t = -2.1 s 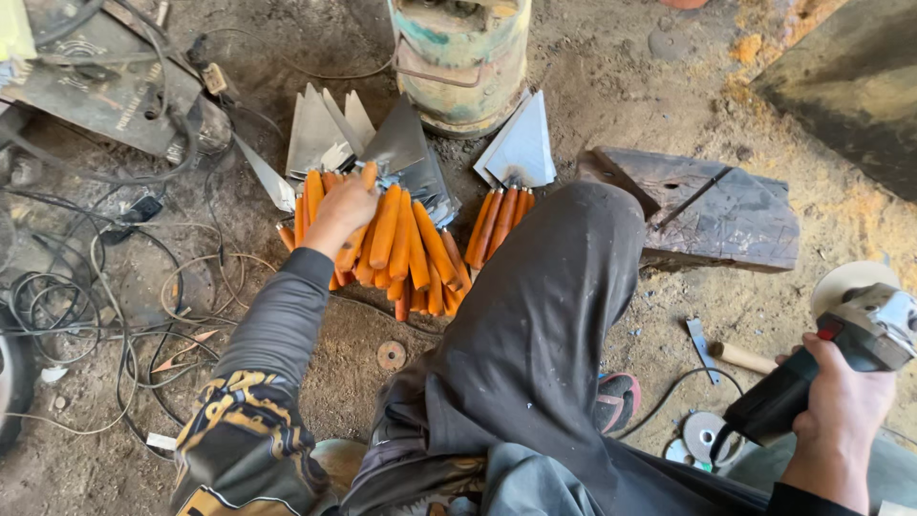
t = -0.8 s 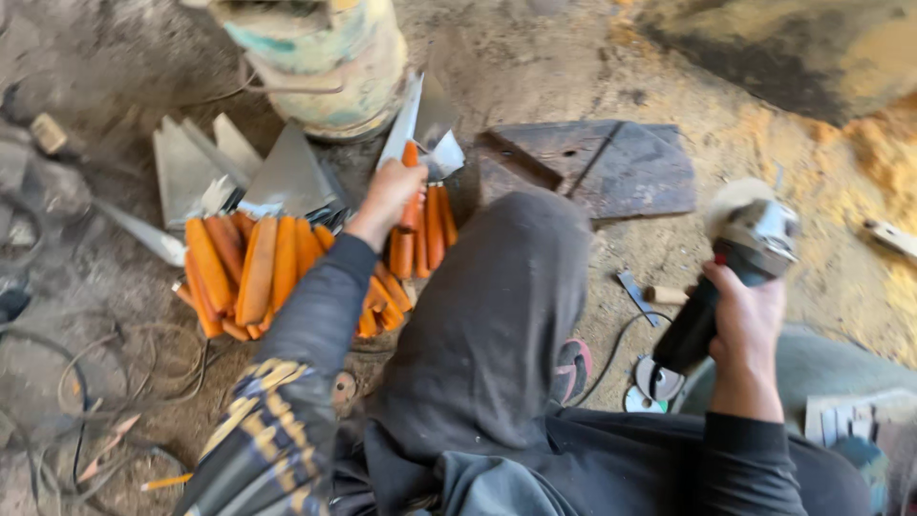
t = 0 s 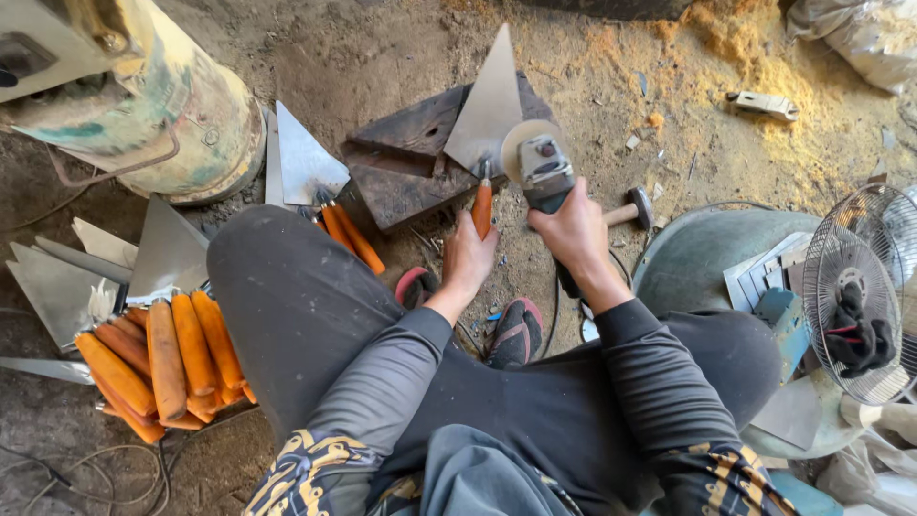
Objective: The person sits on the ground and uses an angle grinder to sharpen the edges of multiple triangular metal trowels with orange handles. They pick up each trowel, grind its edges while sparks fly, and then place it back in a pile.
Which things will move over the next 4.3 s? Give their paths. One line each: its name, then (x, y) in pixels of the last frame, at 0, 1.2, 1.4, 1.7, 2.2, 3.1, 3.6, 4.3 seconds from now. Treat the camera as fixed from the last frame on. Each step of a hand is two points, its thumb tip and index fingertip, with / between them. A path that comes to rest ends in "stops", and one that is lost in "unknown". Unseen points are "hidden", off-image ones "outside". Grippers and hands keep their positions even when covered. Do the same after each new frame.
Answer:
angle grinder: (550, 193) (524, 198) (519, 183) (524, 204) (526, 193) (525, 207) (537, 201) (523, 203)
right hand: (533, 214)/(567, 195) (511, 218)/(545, 194) (507, 201)/(541, 177) (512, 222)/(546, 198) (513, 209)/(548, 186) (513, 221)/(549, 193) (519, 218)/(553, 200) (507, 220)/(543, 199)

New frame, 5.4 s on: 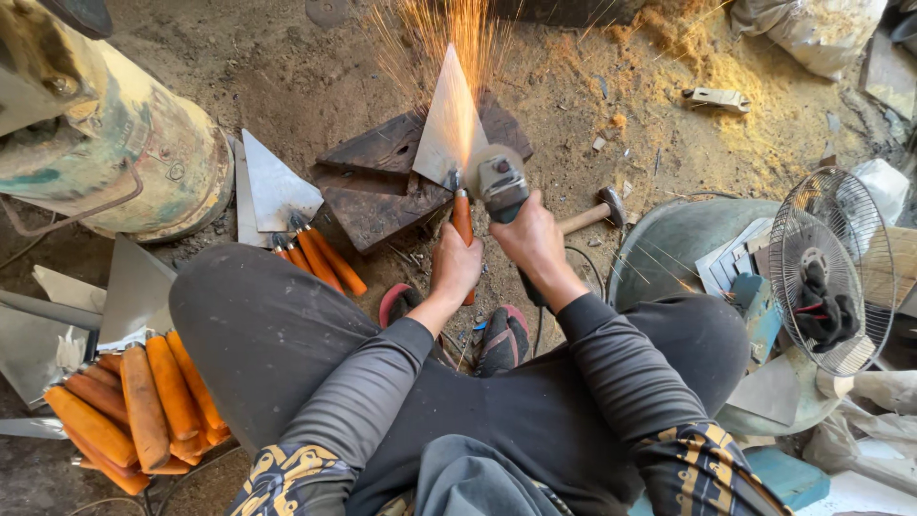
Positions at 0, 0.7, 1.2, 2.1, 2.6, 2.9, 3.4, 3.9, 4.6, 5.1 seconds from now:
angle grinder: (512, 209) (518, 188) (514, 200) (518, 217) (524, 215) (505, 223) (503, 212) (504, 201) (503, 209) (516, 190)
right hand: (499, 225)/(531, 204) (499, 201)/(532, 182) (500, 212)/(532, 194) (501, 226)/(534, 207) (505, 228)/(539, 210) (489, 237)/(525, 215) (489, 223)/(522, 206) (488, 213)/(524, 195) (489, 226)/(522, 204) (497, 205)/(532, 186)

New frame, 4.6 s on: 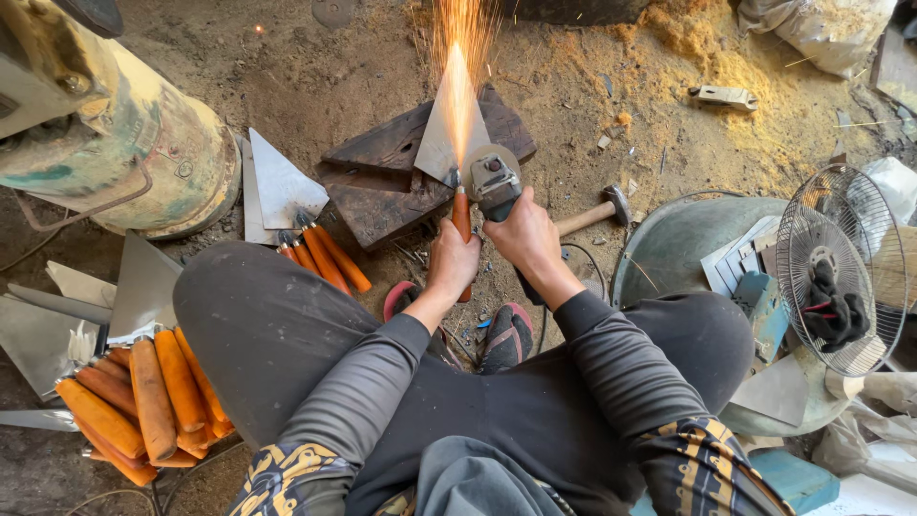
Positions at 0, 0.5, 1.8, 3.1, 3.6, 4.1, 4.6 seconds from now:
angle grinder: (503, 206) (515, 188) (584, 197) (483, 205) (483, 202) (484, 202) (478, 175)
orange-handled metal trowel: (458, 171) (458, 172) (362, 153) (429, 167) stops
left hand: (475, 237)/(455, 226) (476, 234)/(457, 229) (233, 143)/(228, 143) (370, 71)/(368, 82) (398, 55)/(391, 66) stops
right hand: (490, 224)/(522, 201) (497, 203)/(532, 184) (563, 190)/(582, 176) (469, 222)/(500, 198) (471, 221)/(500, 196) (471, 220)/(501, 192) (466, 192)/(495, 169)

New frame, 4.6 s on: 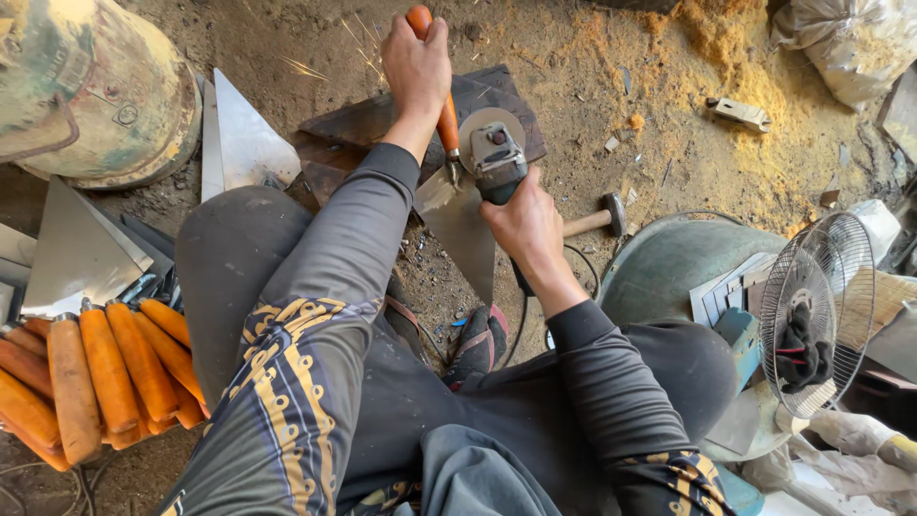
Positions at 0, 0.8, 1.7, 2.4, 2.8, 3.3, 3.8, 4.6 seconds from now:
angle grinder: (504, 186) (503, 198) (499, 209) (505, 198) (506, 206) (501, 212) (495, 201) (510, 199)
left hand: (439, 18)/(421, 33) (434, 21)/(416, 32) (423, 24)/(406, 32) (417, 27)/(406, 40) (415, 29)/(400, 38) (414, 32)/(407, 43) (407, 34)/(395, 45) (400, 37)/(371, 17)
right hand: (488, 205)/(524, 182) (481, 213)/(517, 196) (479, 220)/(518, 200) (487, 219)/(521, 194) (488, 223)/(524, 200) (486, 229)/(521, 205) (484, 216)/(519, 191) (491, 218)/(525, 192)

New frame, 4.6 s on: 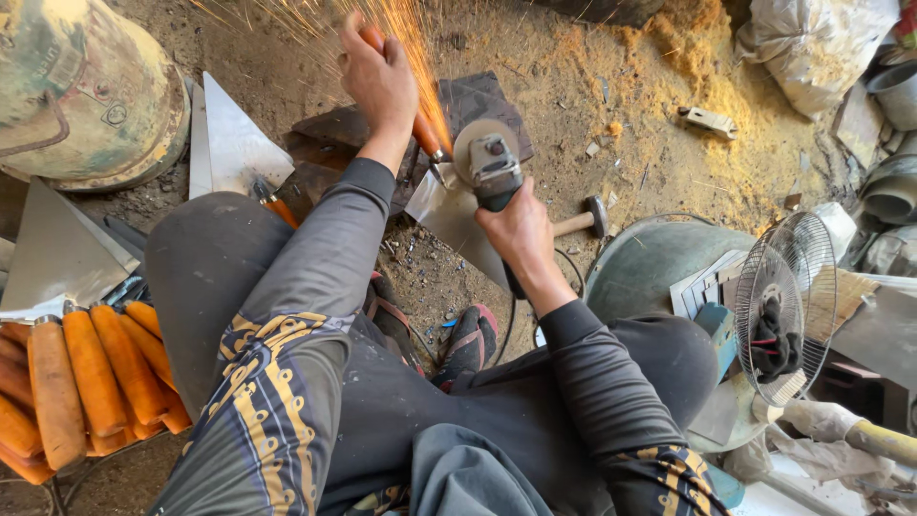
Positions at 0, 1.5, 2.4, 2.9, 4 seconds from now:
angle grinder: (500, 193) (529, 233) (513, 216) (586, 243) (580, 275)
orange-handled metal trowel: (438, 161) (467, 177) (461, 193) (13, 311) (55, 313)
left hand: (389, 37)/(360, 18) (470, 239)/(458, 255) (460, 252)/(436, 260) (10, 507)/outside (20, 403)/outside
right hand: (483, 212)/(515, 186) (508, 243)/(547, 225) (499, 235)/(532, 214) (572, 232)/(586, 212) (561, 260)/(569, 244)

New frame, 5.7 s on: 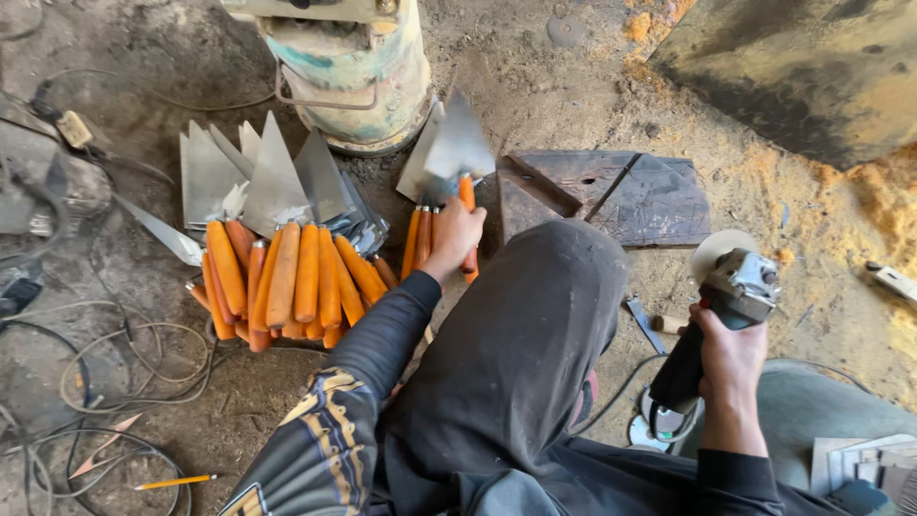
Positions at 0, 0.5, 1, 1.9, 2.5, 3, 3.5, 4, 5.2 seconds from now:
angle grinder: (716, 318) (725, 311) (675, 281) (660, 260) (664, 251) (665, 253) (667, 256) (674, 260) (659, 264)
orange-handled metal trowel: (464, 179) (585, 59) (622, 218) (634, 211) (637, 213) stops
left hand: (481, 208)/(463, 209) (567, 123)/(543, 107) (606, 262)/(583, 267) (617, 262)/(598, 270) stops
right hand: (696, 310)/(717, 298) (705, 308)/(726, 286) (649, 286)/(689, 281) (639, 267)/(680, 262) (644, 263)/(686, 257) (646, 266)/(689, 257) (650, 266)/(694, 259) (648, 272)/(688, 267) (637, 272)/(682, 268)

